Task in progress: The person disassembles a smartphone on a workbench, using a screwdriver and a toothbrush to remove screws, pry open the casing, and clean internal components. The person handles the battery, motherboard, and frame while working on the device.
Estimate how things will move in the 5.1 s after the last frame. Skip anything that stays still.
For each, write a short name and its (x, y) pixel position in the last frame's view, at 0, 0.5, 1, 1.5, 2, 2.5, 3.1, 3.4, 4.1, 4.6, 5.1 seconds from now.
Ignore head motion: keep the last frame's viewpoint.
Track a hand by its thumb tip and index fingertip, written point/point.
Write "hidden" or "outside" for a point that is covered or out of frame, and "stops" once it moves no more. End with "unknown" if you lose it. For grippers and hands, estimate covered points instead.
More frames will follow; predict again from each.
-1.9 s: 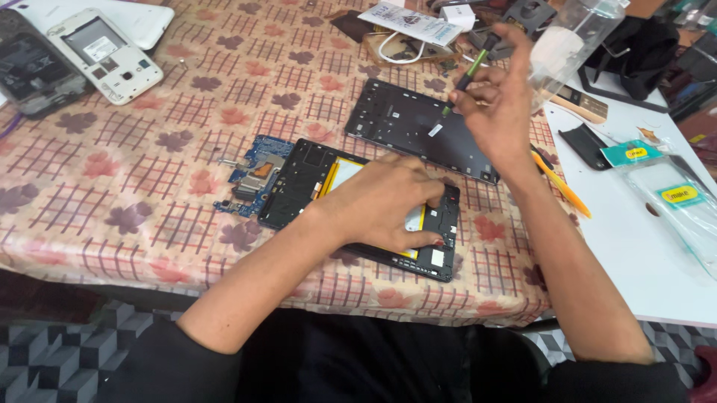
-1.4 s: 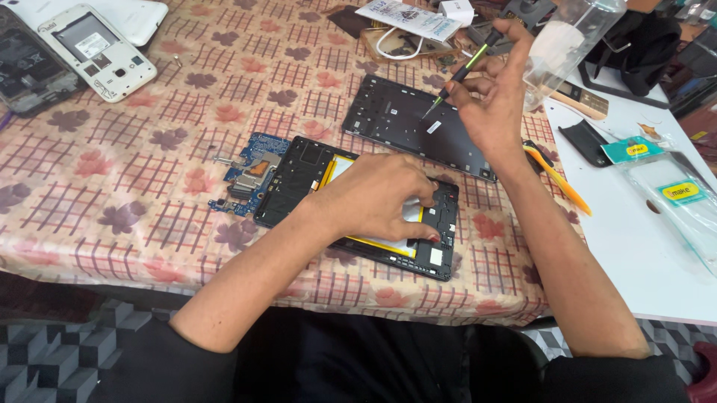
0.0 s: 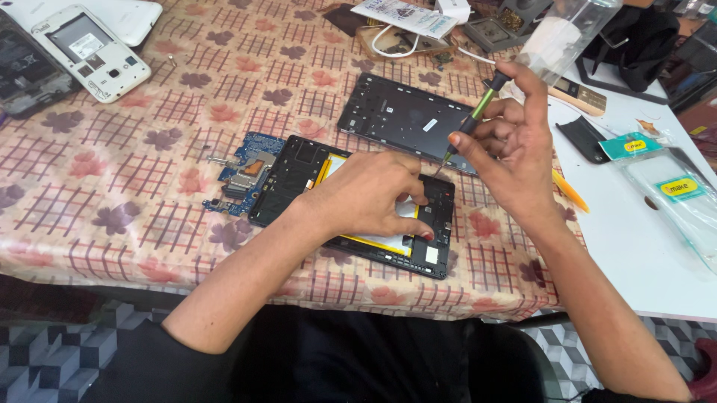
green and black precision screwdriver: (470, 122) (467, 126) (460, 131) (466, 141) (453, 134) (466, 134) (439, 146) (451, 135) (461, 126) (454, 89) (455, 94)
left hand: (426, 240)/(412, 207) (426, 240)/(412, 208) (425, 240)/(410, 209) (424, 239)/(410, 208) (420, 239)/(405, 207) (421, 238)/(407, 208) (420, 240)/(406, 210) (417, 240)/(404, 210) (417, 248)/(412, 210) (418, 252)/(407, 221) (418, 251)/(406, 217)
right hand: (455, 138)/(508, 65) (452, 142)/(500, 69) (454, 151)/(488, 82) (446, 129)/(492, 88) (436, 136)/(484, 93) (449, 136)/(492, 88) (447, 141)/(466, 100) (441, 128)/(483, 86) (450, 130)/(494, 79) (448, 102)/(488, 54) (448, 105)/(487, 52)

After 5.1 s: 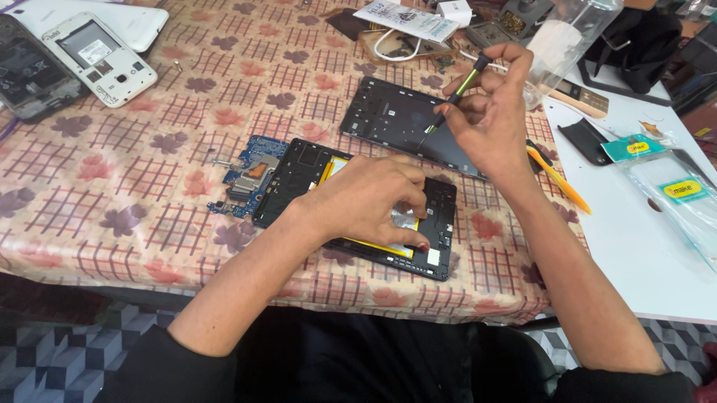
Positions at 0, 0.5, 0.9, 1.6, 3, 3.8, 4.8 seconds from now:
green and black precision screwdriver: (457, 96) (492, 137) (482, 166) (483, 169) (469, 174) (483, 175) (475, 181)
left hand: (420, 253)/(408, 219) (422, 235)/(412, 217) (421, 235)/(417, 217) (421, 234)/(417, 216) (418, 235)/(417, 217) (421, 235)/(420, 211) (415, 239)/(423, 214)
right hand: (450, 107)/(489, 54) (488, 142)/(535, 96) (482, 173)/(522, 124) (481, 175)/(522, 127) (454, 188)/(502, 138) (461, 175)/(520, 123) (487, 187)/(521, 142)

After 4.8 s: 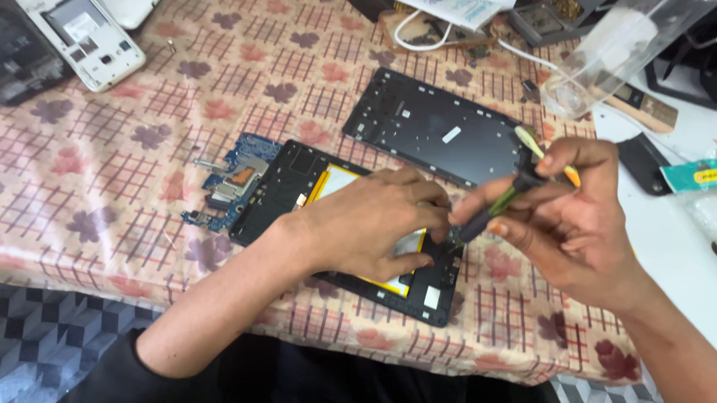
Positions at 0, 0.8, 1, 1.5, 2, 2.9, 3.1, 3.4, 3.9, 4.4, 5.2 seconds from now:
green and black precision screwdriver: (491, 213) (495, 196) (492, 208) (511, 171) (481, 104) (491, 100) (527, 115) (509, 211) (464, 230) stops
left hand: (422, 268)/(433, 241) (437, 265)/(442, 232) (436, 265)/(441, 232) (396, 178)/(398, 153) (378, 175)/(384, 163) (419, 250)/(431, 231) (418, 264)/(433, 245) (424, 279)/(436, 258) (415, 265)/(430, 261) (420, 265)/(426, 256) (416, 286)/(432, 245)
right hand: (505, 220)/(546, 176) (490, 197)/(533, 144) (504, 215)/(550, 164) (506, 191)/(557, 120) (475, 114)/(528, 64) (482, 111)/(548, 60) (505, 127)/(583, 75) (500, 225)/(551, 149) (462, 249)/(500, 174) stops

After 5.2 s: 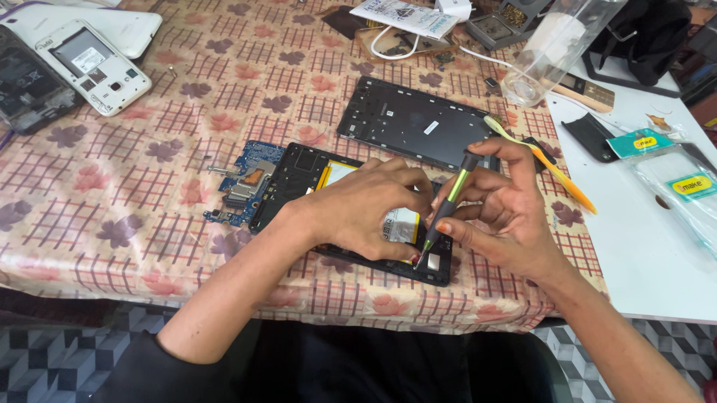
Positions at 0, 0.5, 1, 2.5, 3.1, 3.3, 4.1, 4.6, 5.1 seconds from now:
green and black precision screwdriver: (447, 207) (448, 209) (453, 210) (434, 233) (440, 226) (439, 218) (449, 230) (443, 216) (439, 220)
right hand: (446, 222)/(476, 151) (446, 226)/(480, 156) (450, 229)/(486, 158) (443, 249)/(448, 201) (435, 246)/(471, 187) (439, 230)/(463, 179) (426, 244)/(473, 191) (429, 224)/(470, 165) (436, 232)/(467, 166)

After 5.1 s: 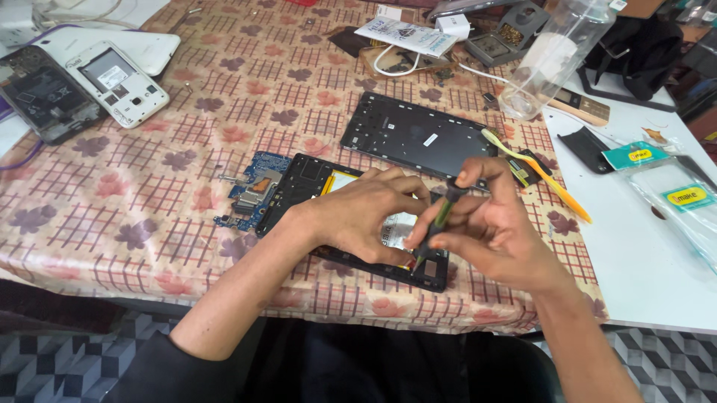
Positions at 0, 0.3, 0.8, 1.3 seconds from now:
green and black precision screwdriver: (435, 227) (426, 232) (429, 233) (449, 235)
right hand: (432, 238)/(460, 176) (438, 240)/(449, 193) (436, 242)/(457, 190) (421, 244)/(477, 190)

